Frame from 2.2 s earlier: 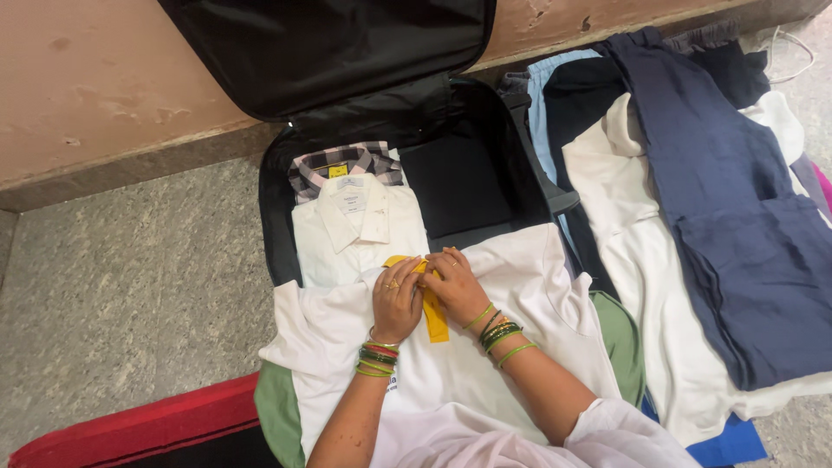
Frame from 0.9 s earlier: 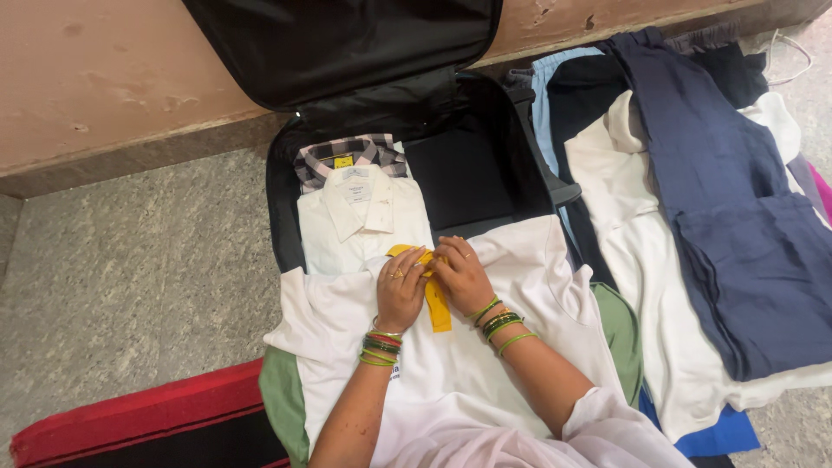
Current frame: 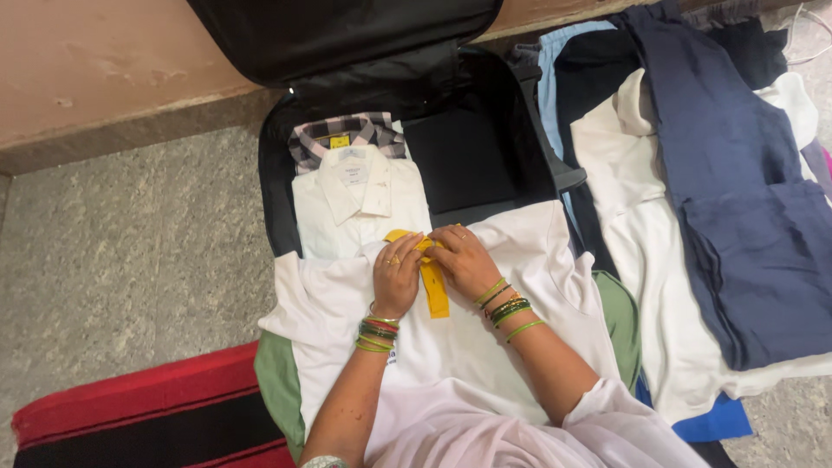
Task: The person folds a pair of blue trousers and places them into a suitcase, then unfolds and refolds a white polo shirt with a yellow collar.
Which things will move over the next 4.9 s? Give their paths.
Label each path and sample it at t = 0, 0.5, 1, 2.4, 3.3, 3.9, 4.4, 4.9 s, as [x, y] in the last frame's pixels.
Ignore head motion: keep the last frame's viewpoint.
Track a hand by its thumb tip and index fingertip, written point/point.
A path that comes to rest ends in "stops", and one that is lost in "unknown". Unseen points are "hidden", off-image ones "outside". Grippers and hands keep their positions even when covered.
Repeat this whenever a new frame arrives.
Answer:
white polo shirt with yellow collar: [447, 348] [445, 353] [446, 363] [445, 353] [444, 364] stops
left hand: [418, 257]/[420, 249] [419, 261]/[420, 254] [422, 268]/[423, 257] [424, 266]/[424, 259] [428, 277]/[425, 268] [425, 279]/[426, 277] [426, 270]/[428, 269] [425, 274]/[422, 265]
right hand: [436, 263]/[429, 251] [434, 267]/[428, 255] [440, 267]/[433, 256] [438, 264]/[432, 254] [438, 276]/[432, 265] [441, 279]/[435, 268] [442, 268]/[436, 258] [440, 276]/[432, 262]

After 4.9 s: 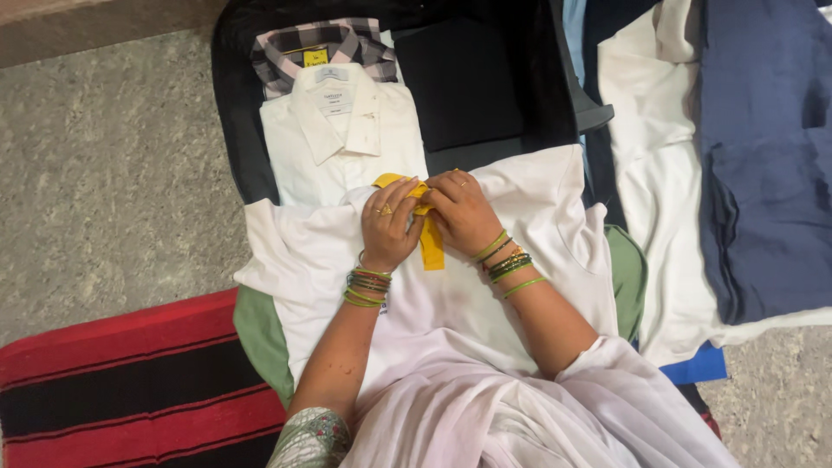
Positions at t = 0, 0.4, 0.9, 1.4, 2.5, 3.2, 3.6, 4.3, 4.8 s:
white polo shirt with yellow collar: [438, 307] [435, 309] [449, 304] [414, 306] [441, 306] [452, 307] [455, 316] [451, 320] [448, 322]
left hand: [418, 208]/[415, 198] [407, 208]/[412, 194] [432, 203]/[438, 190] [378, 208]/[380, 198] [422, 204]/[427, 201] [431, 204]/[435, 201] [432, 213]/[434, 211] [441, 244]/[441, 214] [375, 222]/[371, 207]
right hand: [435, 211]/[427, 197] [430, 214]/[420, 200] [453, 207]/[446, 193] [398, 205]/[391, 196] [437, 208]/[433, 196] [447, 209]/[446, 195] [448, 215]/[446, 205] [454, 222]/[468, 176] [509, 202]/[536, 163]

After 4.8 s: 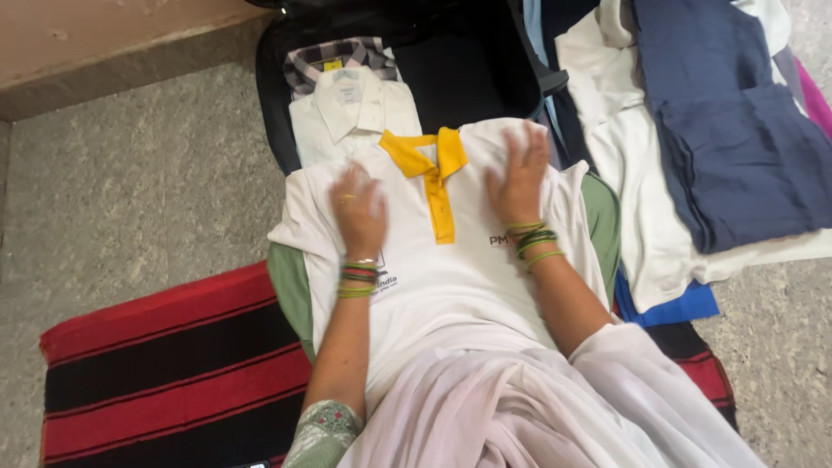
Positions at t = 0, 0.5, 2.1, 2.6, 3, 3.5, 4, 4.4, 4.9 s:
white polo shirt with yellow collar: [449, 279] [455, 280] [758, 308] outside [808, 144] [739, 164] [697, 154] [686, 149] [694, 147]
left hand: [383, 197]/[379, 183] [340, 182]/[335, 175] [584, 370]/[582, 355] [680, 336]/[675, 316] outside [640, 269]/[653, 249] [609, 299]/[609, 293] [609, 296]/[604, 296] [612, 289]/[606, 288]
right hand: [492, 170]/[507, 131] [508, 167]/[525, 139] outside unknown

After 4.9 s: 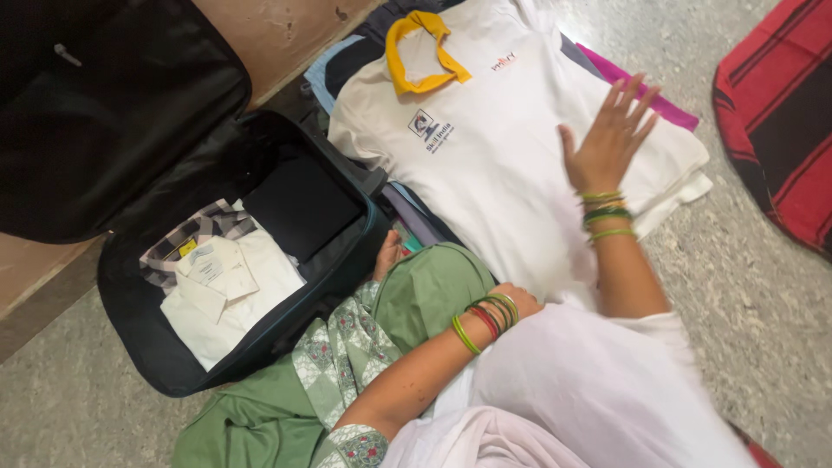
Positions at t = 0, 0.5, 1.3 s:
white polo shirt with yellow collar: [526, 156] [544, 138] [551, 129]
left hand: [536, 311]/[534, 310] [389, 245]/[359, 218] [387, 256]/[357, 250]
right hand: [561, 130]/[622, 88] [516, 180]/[547, 150] [410, 48]/[397, 24]

